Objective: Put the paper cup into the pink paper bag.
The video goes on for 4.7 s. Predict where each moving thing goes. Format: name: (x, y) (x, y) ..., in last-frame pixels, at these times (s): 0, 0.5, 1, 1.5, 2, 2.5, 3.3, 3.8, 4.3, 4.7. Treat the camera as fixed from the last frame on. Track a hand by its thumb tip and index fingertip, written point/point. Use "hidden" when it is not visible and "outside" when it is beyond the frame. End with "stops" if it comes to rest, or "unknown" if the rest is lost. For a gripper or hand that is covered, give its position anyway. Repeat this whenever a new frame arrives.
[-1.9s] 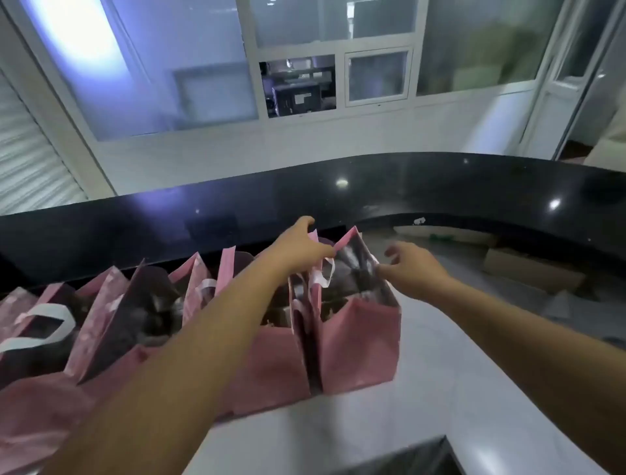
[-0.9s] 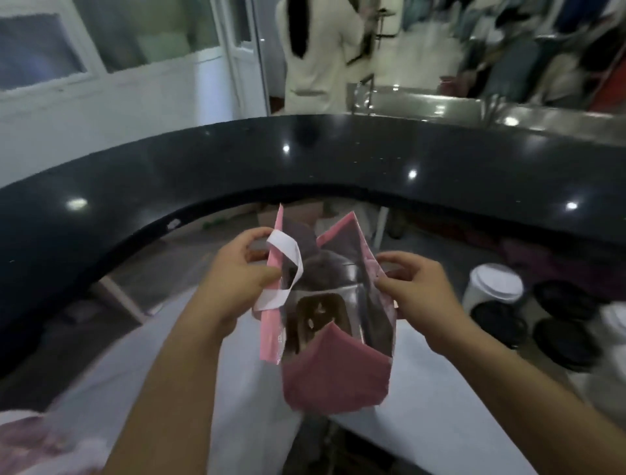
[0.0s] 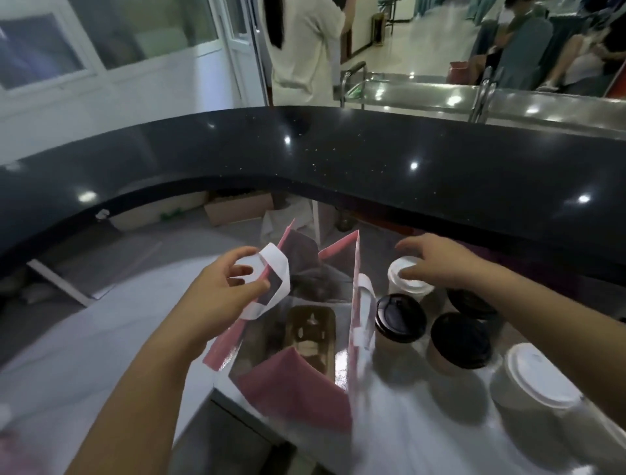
pink paper bag with white handles: (298, 338) (304, 335) (304, 326) (277, 335) (266, 324) (266, 314) (269, 313) (275, 321) (281, 315) (262, 313)
paper cup with white lid: (409, 280) (410, 278) (386, 199) (277, 280) (294, 308) (296, 306) (302, 313) (278, 300) stops
left hand: (270, 279)/(262, 246) (290, 276)/(273, 245) (288, 267)/(284, 219) (258, 263)/(266, 219) (242, 260)/(250, 222) (240, 260)/(249, 219) (240, 262)/(251, 218) (245, 267)/(254, 228) (225, 283)/(233, 232) (209, 282)/(199, 246)
right hand: (397, 274)/(393, 251) (393, 289)/(392, 268) (371, 227)/(377, 168) (260, 297)/(262, 238) (284, 318)/(283, 276) (297, 306)/(289, 282) (304, 314)/(299, 294) (260, 271)/(264, 245) (384, 337)/(374, 291) (399, 335)/(370, 296)

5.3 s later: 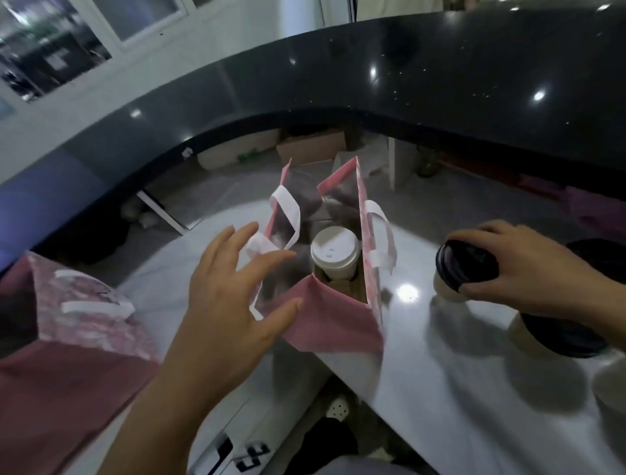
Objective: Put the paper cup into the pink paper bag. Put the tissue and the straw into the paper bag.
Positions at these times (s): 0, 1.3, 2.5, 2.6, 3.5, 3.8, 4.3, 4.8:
pink paper bag with white handles: (325, 269) (348, 250) (361, 285) stops
paper cup with black lid: (464, 270) (296, 299) (255, 258) (255, 258) hidden hidden hidden hidden
left hand: (300, 302)/(299, 252) (254, 371)/(287, 333) (227, 242)/(246, 169) (249, 248)/(266, 164) unknown
right hand: (457, 292)/(441, 237) (323, 310)/(287, 295) (338, 253)/(375, 211) (358, 309)/(418, 267) outside unknown

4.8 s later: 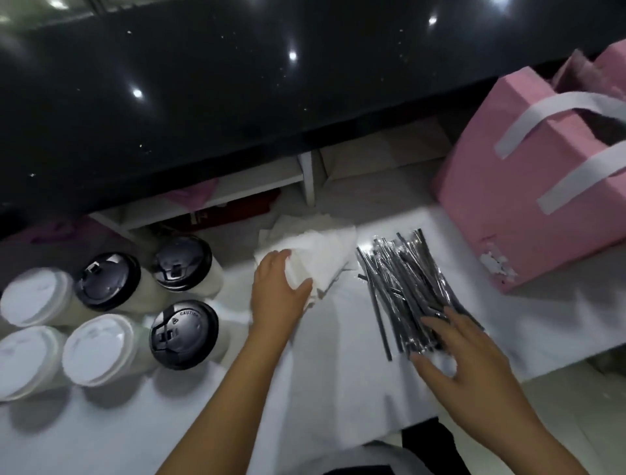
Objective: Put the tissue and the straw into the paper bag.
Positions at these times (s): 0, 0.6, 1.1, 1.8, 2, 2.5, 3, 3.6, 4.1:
white tissues: (308, 259) (297, 266) (357, 305) (400, 287) (403, 298) (388, 315) (388, 305) (395, 299) (356, 317)
left hand: (307, 282)/(288, 254) (307, 286)/(288, 276) (367, 324)/(363, 326) (321, 295)/(299, 280) (314, 289)/(307, 288) (325, 292)/(322, 290) (353, 293)/(362, 285) (384, 320)/(376, 296) (339, 332)/(340, 320)
right hand: (410, 355)/(416, 321) (393, 321)/(374, 286) (398, 313)/(367, 264) (421, 290)/(410, 288) (421, 295)/(411, 296) (466, 310)/(442, 311) (413, 285)/(418, 288) (413, 286)/(400, 251) (438, 278)/(438, 267)

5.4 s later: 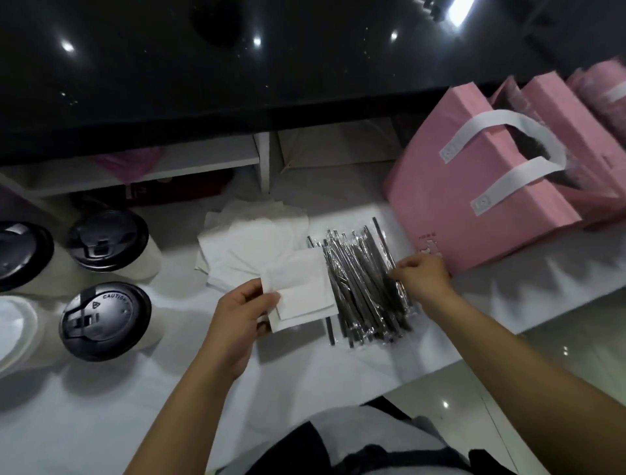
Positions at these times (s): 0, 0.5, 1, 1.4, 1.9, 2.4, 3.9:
white tissues: (299, 290) (340, 291) (372, 302) (395, 301) (367, 373) outside hidden
pair of wrapped black straws: (392, 264) (357, 283) (378, 302) (399, 315) (374, 388) outside hidden
left hand: (276, 299)/(284, 283) (312, 295)/(327, 280) (341, 311)/(362, 292) (392, 309)/(386, 303) (361, 369)/(346, 356) outside unknown
right hand: (388, 275)/(391, 275) (374, 303)/(371, 294) (387, 324)/(392, 315) (413, 333)/(411, 321) (437, 381)/(387, 315) outside unknown

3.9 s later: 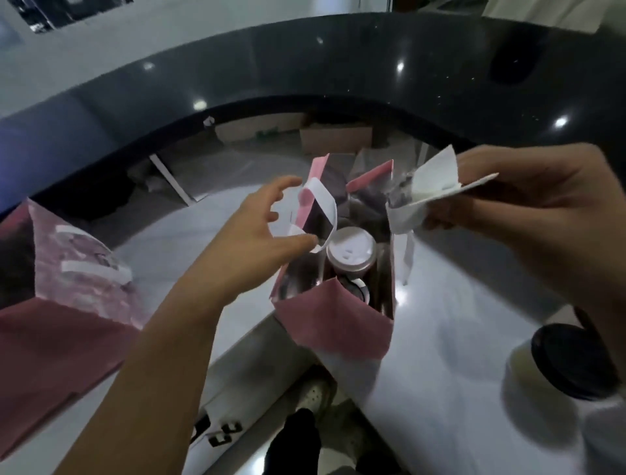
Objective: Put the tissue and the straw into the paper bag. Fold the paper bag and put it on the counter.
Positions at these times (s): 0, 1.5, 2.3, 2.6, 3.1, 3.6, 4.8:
pink paper bag with white handles: (337, 264) (344, 261) (336, 260) (352, 276) (370, 273) (368, 271) (381, 300)
left hand: (319, 237)/(307, 176) (293, 192)/(305, 153) (309, 377)/(286, 307) (319, 368)/(314, 337) (309, 291)/(308, 231) (309, 248)/(315, 235) (303, 231)/(315, 232)
right hand: (436, 207)/(419, 186) (353, 169)/(368, 150) (421, 213)/(386, 230) (442, 251)/(405, 256) (451, 305)/(435, 255) (424, 242)/(414, 238) (453, 230)/(429, 219)

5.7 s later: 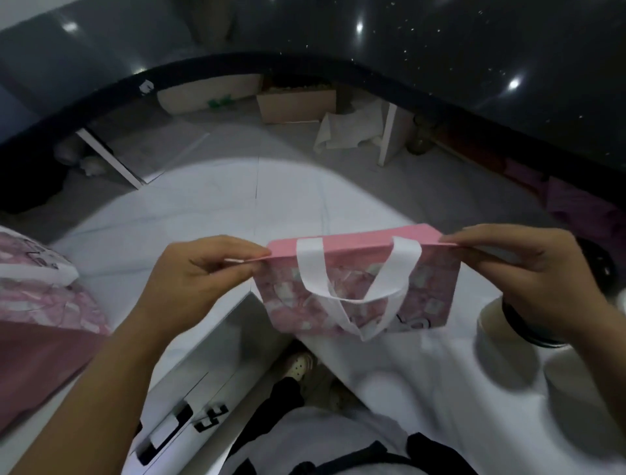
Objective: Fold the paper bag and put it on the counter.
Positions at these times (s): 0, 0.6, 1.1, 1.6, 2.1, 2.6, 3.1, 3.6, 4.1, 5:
pink paper bag with white handles: (357, 282) (361, 276) (361, 275) (360, 278) (361, 281) (366, 272) (375, 273) (379, 267) (389, 256) (385, 248)
left hand: (259, 266)/(266, 249) (322, 231)/(328, 215) (291, 239)/(307, 221) (279, 239)/(296, 229) (263, 228)/(284, 219) (282, 274)/(288, 260) (341, 355)/(349, 343) (308, 313)/(311, 311) (328, 312)/(330, 310) (328, 201)/(334, 206)
right hand: (458, 254)/(448, 237) (380, 236)/(378, 223) (417, 240)/(406, 237) (442, 248)/(438, 253) (442, 248)/(434, 256) (452, 225)/(448, 215) (433, 245)/(437, 212) (383, 346)/(395, 359) (454, 335)/(448, 331) (369, 331)/(368, 331)

